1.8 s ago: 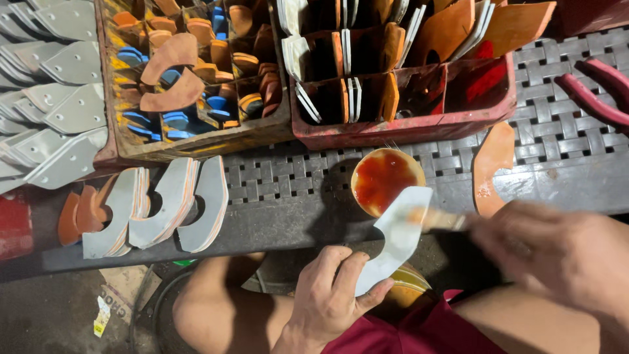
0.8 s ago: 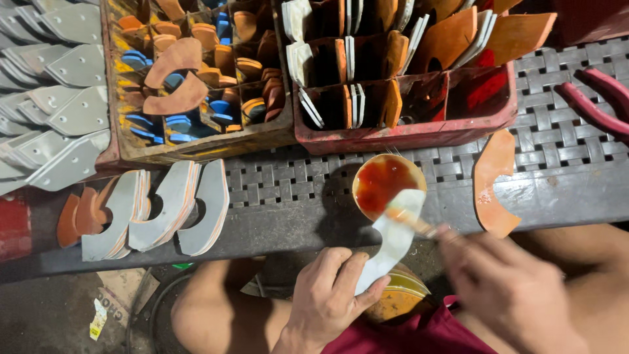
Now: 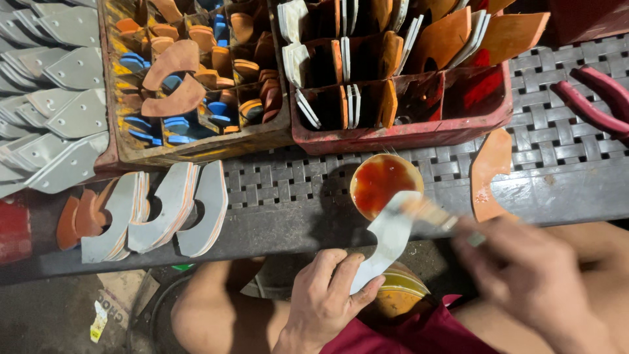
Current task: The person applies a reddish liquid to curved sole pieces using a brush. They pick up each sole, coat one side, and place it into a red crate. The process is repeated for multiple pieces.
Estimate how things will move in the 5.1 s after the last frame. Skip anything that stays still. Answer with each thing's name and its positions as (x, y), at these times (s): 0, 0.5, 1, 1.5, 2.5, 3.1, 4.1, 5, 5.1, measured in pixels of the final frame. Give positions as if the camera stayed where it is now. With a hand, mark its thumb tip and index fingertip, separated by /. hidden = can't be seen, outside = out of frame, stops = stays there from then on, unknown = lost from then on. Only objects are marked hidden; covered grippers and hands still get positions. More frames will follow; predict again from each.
green and white toothbrush: (449, 222) (452, 224) (415, 266) (428, 249) (510, 261) (409, 327) (458, 229) (415, 201) (435, 189)
bunch of grey curved sole pieces: (391, 242) (391, 246) (390, 235) (393, 235) (401, 233) (396, 263) (400, 231) (338, 252) (335, 252)
left hand: (382, 282)/(360, 259) (383, 286)/(358, 259) (391, 294)/(337, 229) (378, 273)/(339, 226) (370, 266)/(360, 241) (365, 289)/(378, 243) (409, 296)/(397, 246) (359, 293)/(352, 257) (359, 292)/(353, 257)
right hand: (460, 246)/(456, 218) (480, 235)/(479, 209) (450, 278)/(434, 254) (439, 275)/(429, 256) (483, 276)/(490, 235) (425, 299)/(417, 287) (425, 252)/(446, 221) (435, 217)/(434, 202) (447, 213)/(445, 194)

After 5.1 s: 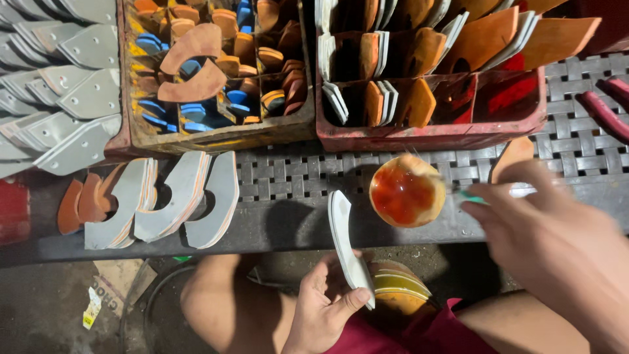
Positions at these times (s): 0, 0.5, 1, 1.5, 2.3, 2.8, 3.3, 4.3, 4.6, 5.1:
green and white toothbrush: (456, 190) (420, 240) (409, 256) (461, 238) (429, 244) (414, 254) (461, 220) (500, 206) (498, 205) (458, 225)
bunch of grey curved sole pieces: (345, 250) (356, 259) (371, 263) (370, 274) (379, 276) (378, 276) (398, 249) (395, 238) (394, 237) (404, 244)
left hand: (369, 291)/(362, 256) (374, 293)/(368, 261) (386, 295)/(382, 262) (370, 314)/(391, 275) (389, 327)/(400, 284) (391, 330)/(397, 283) (354, 278)/(369, 245) (344, 266)/(363, 234) (346, 265)/(363, 234) (345, 269)/(374, 238)
right hand: (468, 215)/(466, 196) (435, 261)/(442, 243) (451, 256)/(442, 253) (461, 270)/(447, 241) (449, 260)/(443, 233) (438, 263)/(433, 238) (500, 245)/(488, 222) (504, 239)/(506, 224) (506, 234)/(504, 215) (492, 244)/(490, 233)

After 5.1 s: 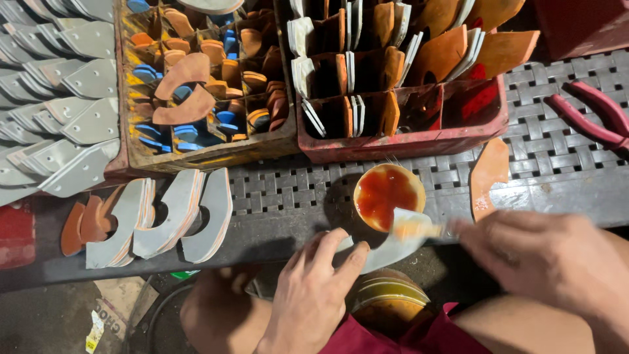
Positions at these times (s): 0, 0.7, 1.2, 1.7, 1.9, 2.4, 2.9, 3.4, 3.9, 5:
green and white toothbrush: (442, 230) (511, 175) (471, 323) (530, 184) (469, 136) (434, 137) (429, 129) (434, 108) (441, 90) hidden
bunch of grey curved sole pieces: (391, 250) (391, 250) (443, 220) (476, 117) (436, 105) (417, 108) (413, 106) (418, 117) (418, 106) (416, 108)
left hand: (336, 276)/(362, 244) (344, 275)/(359, 247) (454, 252)/(451, 227) (426, 221)/(446, 192) (423, 250)/(432, 237) (402, 264)/(409, 254) (404, 267)/(409, 258) (409, 275)/(413, 262) (406, 281)/(411, 269) (391, 292)/(384, 271)
right hand: (475, 246)/(472, 236) (490, 230)/(528, 170) (479, 295)/(449, 273) (497, 172)/(512, 129) (466, 140)/(463, 103) (441, 130)/(428, 97) (431, 140)/(424, 104) (434, 137)/(421, 94) (412, 129)/(421, 81) (541, 199)/(570, 189)

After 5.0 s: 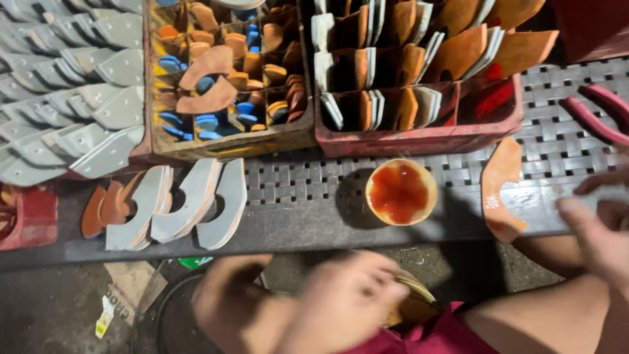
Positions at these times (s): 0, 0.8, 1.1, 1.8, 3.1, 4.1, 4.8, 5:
green and white toothbrush: hidden (506, 248) (412, 201) (421, 209) (483, 231) (446, 209) (432, 258) (430, 224)
orange curved sole piece: (492, 187) (419, 254) (334, 267) (321, 236) (333, 241) (377, 233) (366, 233) (376, 235)
left hand: (392, 286)/(386, 267) (415, 300)/(423, 296) (343, 331)/(348, 306) (318, 295)/(341, 275) (325, 277)/(354, 279) (357, 276)/(380, 287) (352, 269)/(376, 286) (354, 275)/(382, 284)
right hand: (541, 204)/(569, 194) (494, 269)/(518, 244) (427, 221)/(432, 200) (433, 220)/(440, 205) (484, 262)/(496, 228) (448, 229)/(452, 209) (451, 278)/(440, 258) (447, 251)/(442, 232)

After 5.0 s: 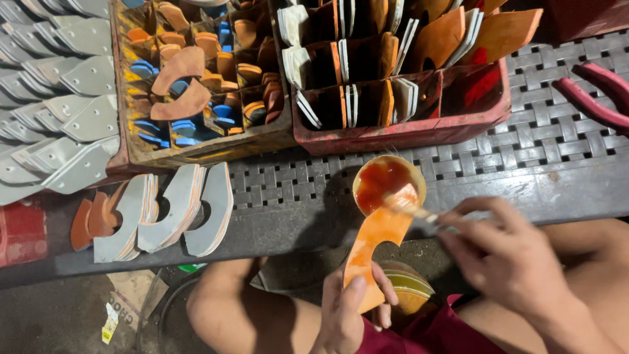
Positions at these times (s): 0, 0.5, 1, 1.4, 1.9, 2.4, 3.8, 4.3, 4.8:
green and white toothbrush: (430, 217) (395, 277) (449, 212) (482, 199) (406, 198) (406, 231) (441, 225) (425, 220) (443, 210)
orange curved sole piece: (368, 243) (373, 244) (372, 244) (359, 239) (305, 241) (329, 240) (374, 253) stops
left hand: (350, 274)/(380, 281) (316, 298)/(385, 271) (311, 294)/(380, 277) (322, 276)/(366, 274) (287, 300)/(320, 274) (323, 292)/(309, 270) (359, 293)/(342, 270) (362, 287)/(346, 266) (362, 288)/(342, 265)
right hand: (448, 246)/(443, 226) (438, 285)/(416, 267) (454, 245)/(452, 223) (480, 219)/(489, 199) (421, 213)/(419, 197) (422, 256)/(418, 233) (454, 253)/(438, 229) (437, 242)/(436, 221) (450, 229)/(450, 208)

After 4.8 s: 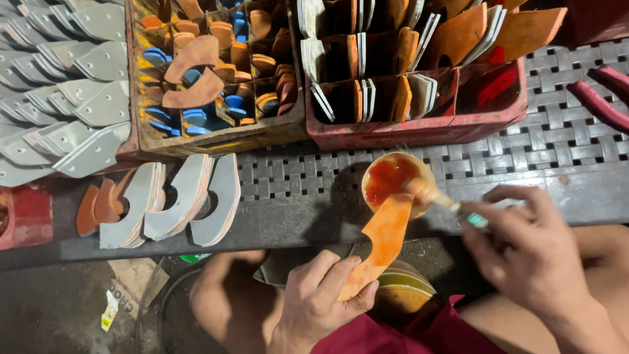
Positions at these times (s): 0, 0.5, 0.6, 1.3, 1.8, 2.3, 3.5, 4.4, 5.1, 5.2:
green and white toothbrush: (457, 208) (416, 269) (421, 271) (497, 212) (412, 285) (452, 187) (410, 247) (416, 235) (430, 225) (411, 245)
orange curved sole piece: (385, 246) (383, 236) (384, 235) (393, 235) (408, 249) (348, 245) (371, 261) (370, 280) (363, 276) (362, 277)
left hand: (373, 284)/(354, 260) (394, 297)/(333, 228) (393, 295)/(334, 227) (398, 295)/(338, 224) (405, 299)/(372, 215) (389, 297)/(377, 254) (385, 291)/(379, 267) (370, 322)/(390, 293) (374, 321)/(388, 287) (374, 320)/(388, 287)
right hand: (463, 228)/(464, 207) (438, 281)/(425, 259) (437, 285)/(422, 263) (477, 257)/(477, 230) (429, 288)/(419, 263) (446, 225)/(467, 195) (441, 242)/(432, 227) (434, 244)/(430, 228) (441, 246)/(438, 229) (435, 246)/(433, 231)

